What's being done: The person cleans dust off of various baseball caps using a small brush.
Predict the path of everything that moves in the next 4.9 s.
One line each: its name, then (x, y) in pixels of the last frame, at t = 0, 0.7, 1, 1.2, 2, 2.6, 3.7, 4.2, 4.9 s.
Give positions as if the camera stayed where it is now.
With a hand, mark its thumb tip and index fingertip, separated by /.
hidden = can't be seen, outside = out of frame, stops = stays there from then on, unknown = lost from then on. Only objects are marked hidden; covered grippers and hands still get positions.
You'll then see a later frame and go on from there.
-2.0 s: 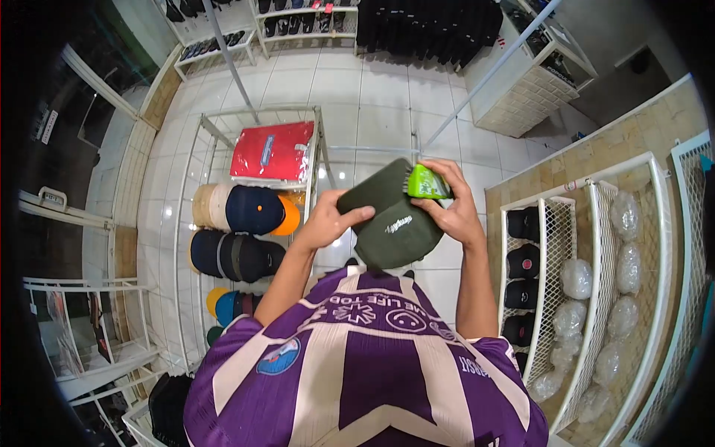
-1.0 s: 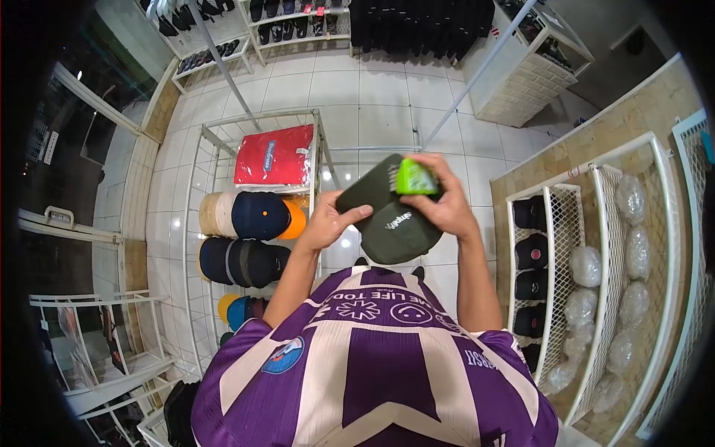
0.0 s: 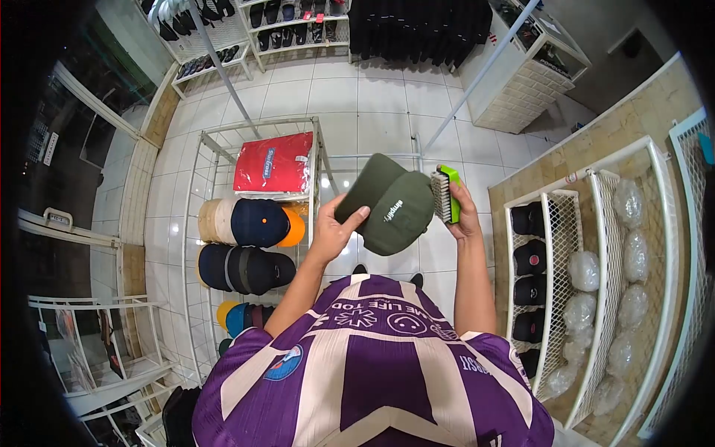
olive green baseball cap: (387, 206) (375, 208) (379, 214) (380, 218) (384, 201) (361, 239) (440, 251) (497, 297) (531, 315)
small lime green brush: (446, 193) (391, 194) (394, 188) (391, 188) (427, 184) (375, 201) (486, 242) (526, 302) (529, 336)
left hand: (365, 209)/(366, 196) (369, 216)/(372, 200) (370, 222)/(374, 211) (376, 221)/(376, 210) (368, 220)/(368, 204) (379, 221)/(383, 203) (452, 239)/(458, 233) (513, 289)/(518, 283) (553, 295)/(549, 306)
right hand: (448, 183)/(437, 169) (385, 211)/(386, 174) (385, 205)/(388, 168) (382, 205)/(386, 167) (421, 196)/(424, 162) (370, 215)/(366, 174) (471, 248)/(496, 223) (521, 299)/(544, 289) (515, 339)/(541, 324)

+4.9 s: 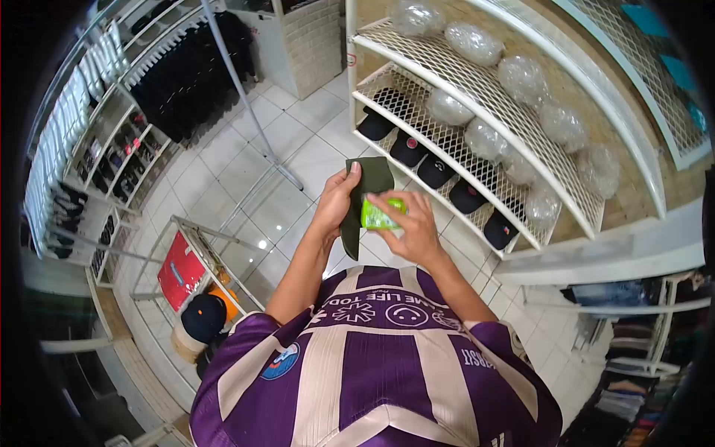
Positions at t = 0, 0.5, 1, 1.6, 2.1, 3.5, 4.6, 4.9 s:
olive green baseball cap: (362, 196) (368, 207) (365, 205) (355, 199) (358, 213) (360, 199) (380, 223) (381, 222)
small lime green brush: (382, 213) (390, 203) (388, 207) (400, 206) (391, 182) (403, 204) (395, 190) (399, 185)
left hand: (358, 159)/(376, 170) (361, 163)/(380, 177) (350, 162)/(373, 175) (326, 160)/(352, 168) (333, 174)/(359, 185) (353, 209)/(349, 186) (378, 219)/(375, 201) (376, 221)/(374, 203)
right hand: (376, 228)/(373, 194) (385, 222)/(377, 188) (387, 221)/(376, 190) (392, 220)/(395, 187) (384, 191)/(387, 157) (395, 205)/(391, 191) (386, 206)/(392, 167) (390, 197)/(396, 164)

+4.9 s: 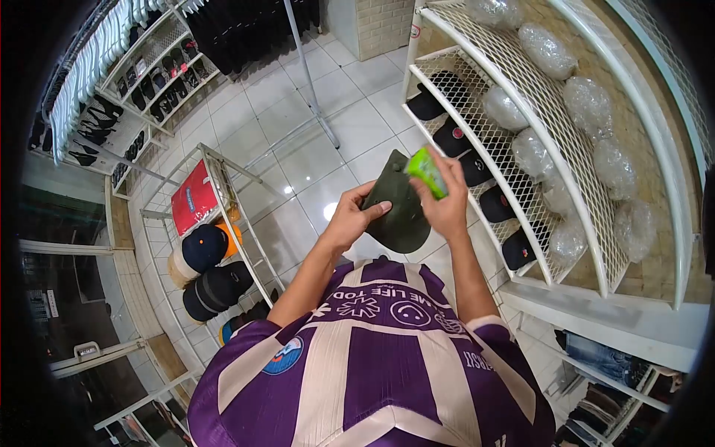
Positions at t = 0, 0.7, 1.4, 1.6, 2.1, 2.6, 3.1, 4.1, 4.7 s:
olive green baseball cap: (397, 205) (307, 179) (250, 176) (237, 160) (226, 165) (227, 192) (224, 190) (230, 193) (234, 184)
small lime green brush: (426, 172) (313, 151) (269, 143) (288, 150) (258, 154) (225, 160) (221, 157) (225, 163) (272, 155)
left hand: (391, 202)/(395, 183) (307, 173)/(315, 155) (247, 173)/(255, 155) (226, 169)/(233, 149) (223, 172)/(227, 159) (229, 194)/(233, 178) (224, 196)/(228, 184) (230, 199)/(237, 187) (228, 209)/(237, 188)
right hand: (413, 181)/(429, 149) (305, 162)/(312, 127) (260, 151)/(272, 124) (279, 148)/(292, 131) (250, 163)/(258, 132) (224, 176)/(219, 143) (217, 170)/(217, 138) (220, 176)/(221, 143) (265, 160)/(274, 139)

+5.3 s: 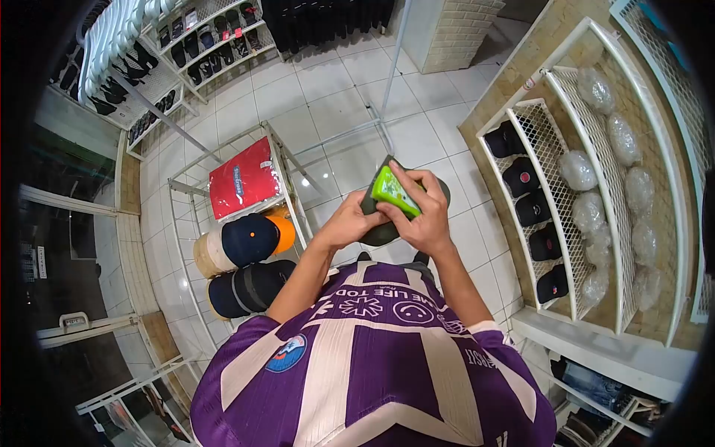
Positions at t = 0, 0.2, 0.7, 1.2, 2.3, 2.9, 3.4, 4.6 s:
olive green baseball cap: (390, 208) (388, 209) (387, 212) (373, 193) (375, 184) (374, 173) (378, 179) (380, 172)
small lime green brush: (394, 193) (410, 168) (404, 167) (416, 180) (417, 184) (398, 202) (406, 187) (426, 189)
left hand: (393, 213)/(394, 201) (392, 217)/(395, 208) (390, 225)/(391, 215) (374, 200)/(377, 192) (361, 185)/(370, 178) (363, 176)/(370, 172) (377, 177)/(385, 173) (357, 175)/(370, 167)
right hand: (379, 207)/(392, 167) (395, 179)/(407, 147) (392, 177)/(404, 147) (405, 186)/(425, 155) (403, 192)/(426, 161) (382, 215)/(402, 179) (390, 196)/(414, 165) (412, 203)/(437, 170)

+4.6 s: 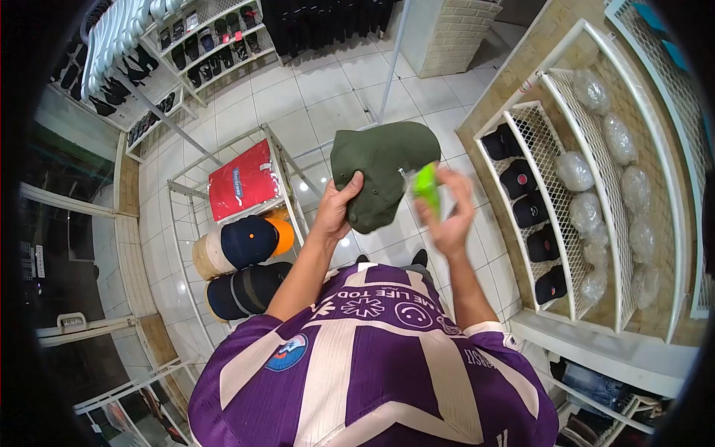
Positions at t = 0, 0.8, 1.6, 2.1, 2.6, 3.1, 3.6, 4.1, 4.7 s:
olive green baseball cap: (380, 171) (394, 213) (387, 216) (386, 216) (389, 212) (400, 199) (399, 217) (388, 211) (393, 212)
small lime green brush: (425, 187) (422, 178) (403, 169) (392, 183) (422, 162) (445, 170) (413, 163) (402, 185) (424, 166)
left hand: (358, 174)/(370, 166) (386, 195)/(399, 196) (383, 196)/(394, 193) (380, 196)/(392, 191) (377, 196)/(390, 193) (373, 188)/(390, 178) (386, 192)/(390, 173) (374, 184)/(378, 169) (374, 190)/(379, 173)
right hand: (411, 200)/(436, 168) (409, 196)/(415, 156) (392, 182)/(402, 146) (384, 198)/(392, 159) (405, 176)/(420, 144) (443, 169)/(444, 143) (402, 178)/(410, 141) (396, 204)/(394, 164) (407, 178)/(419, 143)

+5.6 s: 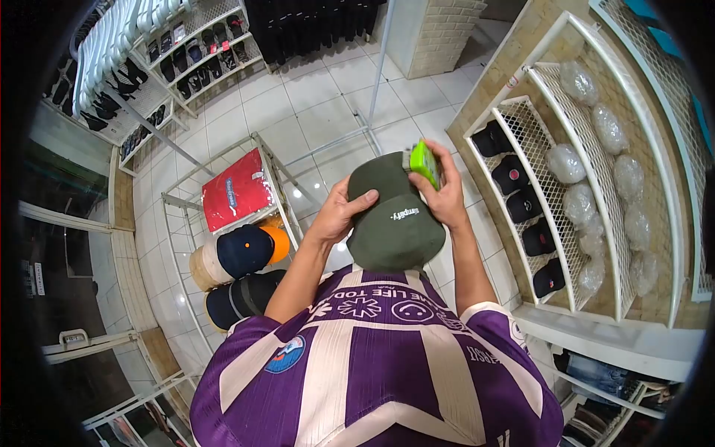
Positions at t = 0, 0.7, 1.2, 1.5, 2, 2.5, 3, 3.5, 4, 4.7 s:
olive green baseball cap: (393, 213) (395, 211) (376, 196) (378, 183) (386, 194) (393, 194) (399, 198) (391, 190) (389, 177) (375, 219)
small lime green brush: (422, 163) (411, 161) (429, 172) (441, 182) (418, 173) (423, 167) (436, 157) (433, 166) (445, 182) (403, 172)
left hand: (376, 192)/(382, 175) (372, 188)/(374, 171) (348, 182)/(349, 165) (348, 176)/(348, 162) (376, 212)/(379, 186) (383, 201)/(386, 190) (383, 207)/(385, 198) (378, 204)/(376, 195) (370, 192)/(369, 175) (380, 224)/(381, 204)
right hand: (408, 180)/(421, 146) (399, 179)/(409, 144) (426, 180)/(430, 155) (454, 175)/(432, 156) (410, 182)/(405, 155) (411, 179)/(422, 143) (422, 167)/(434, 139) (420, 175)/(436, 140) (446, 184)/(437, 156) (387, 192)/(387, 152)

